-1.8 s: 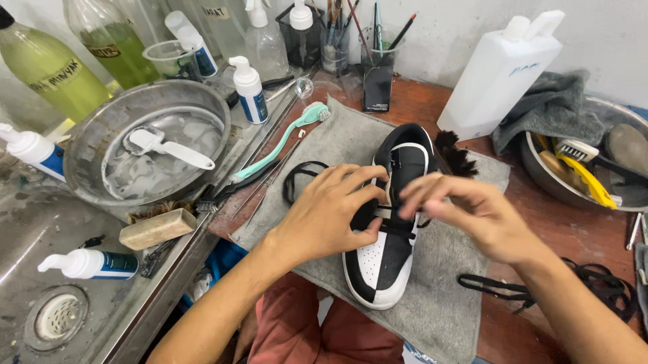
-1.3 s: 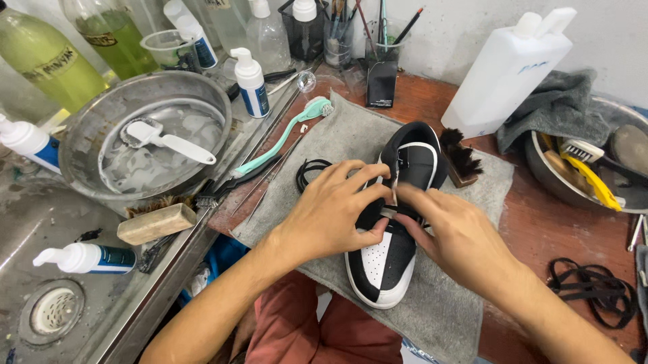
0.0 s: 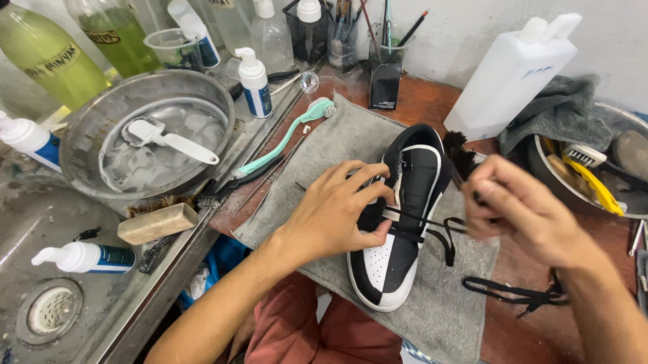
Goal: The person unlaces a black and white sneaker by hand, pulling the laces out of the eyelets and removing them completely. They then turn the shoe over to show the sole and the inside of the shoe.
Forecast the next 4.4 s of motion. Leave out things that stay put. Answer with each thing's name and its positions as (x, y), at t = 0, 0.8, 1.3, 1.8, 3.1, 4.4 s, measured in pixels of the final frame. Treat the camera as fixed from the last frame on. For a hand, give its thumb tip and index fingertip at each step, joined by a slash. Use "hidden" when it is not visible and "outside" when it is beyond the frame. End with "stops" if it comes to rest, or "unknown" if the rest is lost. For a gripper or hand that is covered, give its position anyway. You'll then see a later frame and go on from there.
black and white sneaker: (397, 221) (397, 220) (400, 218) (404, 217) (403, 212) (397, 201)
black shoelace: (427, 224) (402, 229) (406, 224) (420, 224) (411, 220) (387, 214)
left hand: (385, 225)/(387, 202) (382, 214)/(386, 203) (382, 193)/(391, 195) (409, 197)/(403, 206) (398, 199)/(406, 204) (378, 231)/(377, 207)
right hand: (476, 192)/(473, 207) (414, 256)/(422, 229) (413, 255)/(426, 219) (413, 253)/(427, 222) (414, 251)/(427, 221) (409, 217)/(406, 222)

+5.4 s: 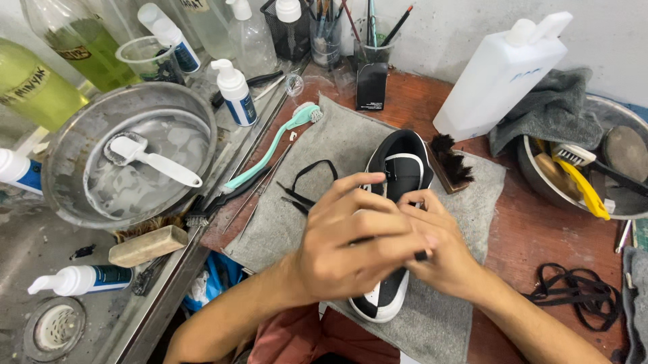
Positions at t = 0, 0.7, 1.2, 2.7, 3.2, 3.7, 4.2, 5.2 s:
black and white sneaker: (393, 224) (390, 226) (388, 230) (381, 221) (384, 208) (376, 211) stops
black shoelace: (417, 255) (436, 269) (415, 226) (384, 246) (380, 256) (339, 270) (373, 267) (372, 265)
left hand: (409, 244)/(429, 238) (418, 241)/(431, 234) (389, 255)/(379, 226) (365, 222)/(343, 234) (339, 240)/(299, 256) (270, 298)/(239, 274) (365, 267)/(363, 270) (366, 292)/(371, 294)
right hand: (392, 243)/(388, 234) (393, 243)/(389, 233) (445, 190)/(437, 184) (384, 251)/(412, 220) (385, 240)/(411, 218) (387, 245)/(404, 220) (384, 244)/(402, 221) (378, 242)/(402, 217)

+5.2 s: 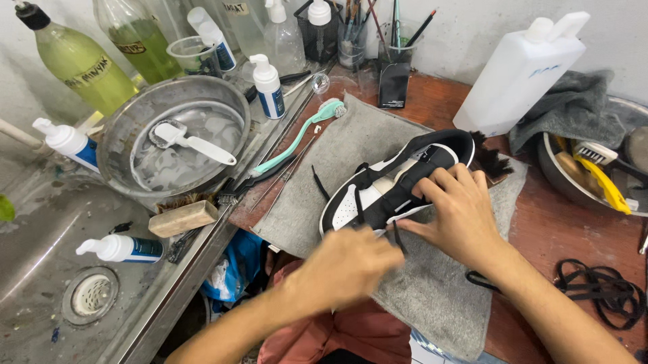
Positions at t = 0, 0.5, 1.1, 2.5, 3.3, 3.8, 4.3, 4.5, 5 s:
black shoelace: (390, 241) (388, 280) (396, 272) (374, 262) (389, 265) (394, 260) (441, 209) (434, 221) (430, 260)
left hand: (383, 266)/(388, 267) (409, 293)/(397, 309) (372, 195)/(357, 182) (343, 129)/(348, 152) (333, 143)/(322, 149) (340, 222)/(324, 238) (450, 168)/(457, 191) (466, 182)/(468, 193) (381, 189)/(391, 173)
right hand: (395, 225)/(420, 201) (394, 227)/(420, 204) (390, 226)/(419, 203) (396, 227)/(426, 209) (395, 228)/(425, 210) (394, 296)/(389, 259) (433, 232)/(435, 219) (429, 236)/(422, 217) (440, 239)/(437, 234)

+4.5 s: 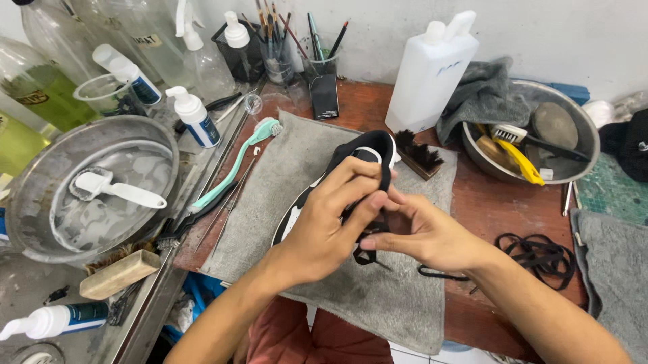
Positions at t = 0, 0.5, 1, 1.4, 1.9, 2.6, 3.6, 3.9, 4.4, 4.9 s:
black and white sneaker: (329, 194) (334, 200) (332, 204) (333, 201) (327, 201) (331, 214) (329, 212) (344, 212) (362, 224) (373, 209)
black shoelace: (373, 227) (374, 268) (414, 251) (358, 265) (443, 207) (433, 226) stops
dark-bristled wooden shoe brush: (417, 155) (417, 155) (417, 155) (417, 155) (417, 155) hidden (414, 162) (418, 145) (418, 239) (431, 199)
left hand: (378, 194)/(386, 202) (316, 206)/(326, 188) (309, 196)/(323, 186) (301, 191)/(319, 180) (292, 188)/(314, 176) (287, 212)/(307, 189) (337, 166)/(317, 161) (309, 113)/(294, 133) (383, 155)/(366, 150) (378, 149)/(349, 155)
right hand: (367, 245)/(356, 229) (368, 252)/(367, 246) (572, 127)/(566, 134) (363, 287)/(342, 253) (450, 202)/(451, 151) (380, 223)/(375, 142) (407, 187)/(413, 139) (420, 161)/(423, 129) (418, 254)/(394, 223) (425, 220)/(410, 201)

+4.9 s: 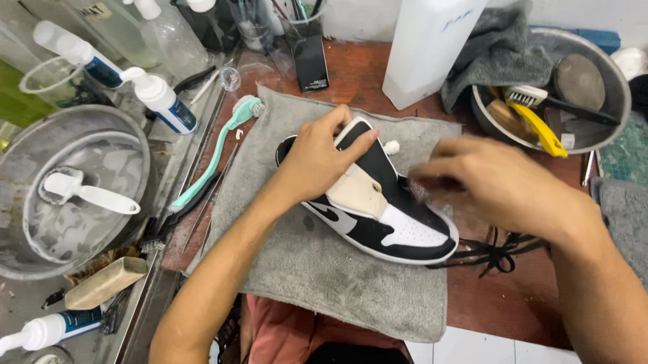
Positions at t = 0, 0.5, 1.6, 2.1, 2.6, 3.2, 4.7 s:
black and white sneaker: (371, 202) (358, 207) (340, 159) (329, 157) (348, 163) (332, 170) (311, 194)
dark-bristled wooden shoe brush: (437, 190) (418, 220) (406, 145) (360, 209) (353, 250) (387, 167) (383, 155)
left hand: (373, 131)/(340, 141) (385, 165)/(333, 170) (269, 114)/(295, 111) (265, 127)/(289, 125) (312, 140)/(324, 129) (307, 149)/(321, 169) (269, 172)/(294, 166)
right hand: (430, 211)/(412, 189) (416, 228)/(405, 209) (400, 174)/(399, 132) (361, 223)/(336, 200) (360, 256)/(329, 242) (393, 191)/(370, 160) (392, 185)/(374, 158)

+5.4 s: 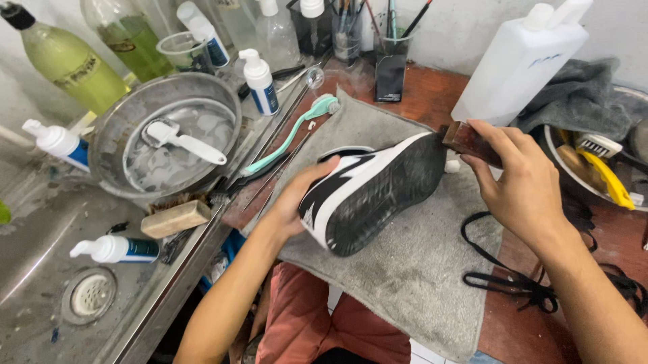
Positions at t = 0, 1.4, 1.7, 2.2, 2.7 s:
black and white sneaker: (372, 192) (471, 147) (426, 126) (438, 108) (492, 126)
dark-bristled wooden shoe brush: (472, 144) (607, 160) (514, 153) (459, 180) (521, 153)
left hand: (335, 165)/(356, 174) (458, 148)/(442, 37) (421, 104)/(401, 14) (442, 68)/(449, 7) (517, 63)/(531, 10)
right hand: (466, 161)/(471, 124) (558, 180)/outside (492, 182)/(561, 130) (448, 201)/(485, 162) (493, 177)/(542, 152)

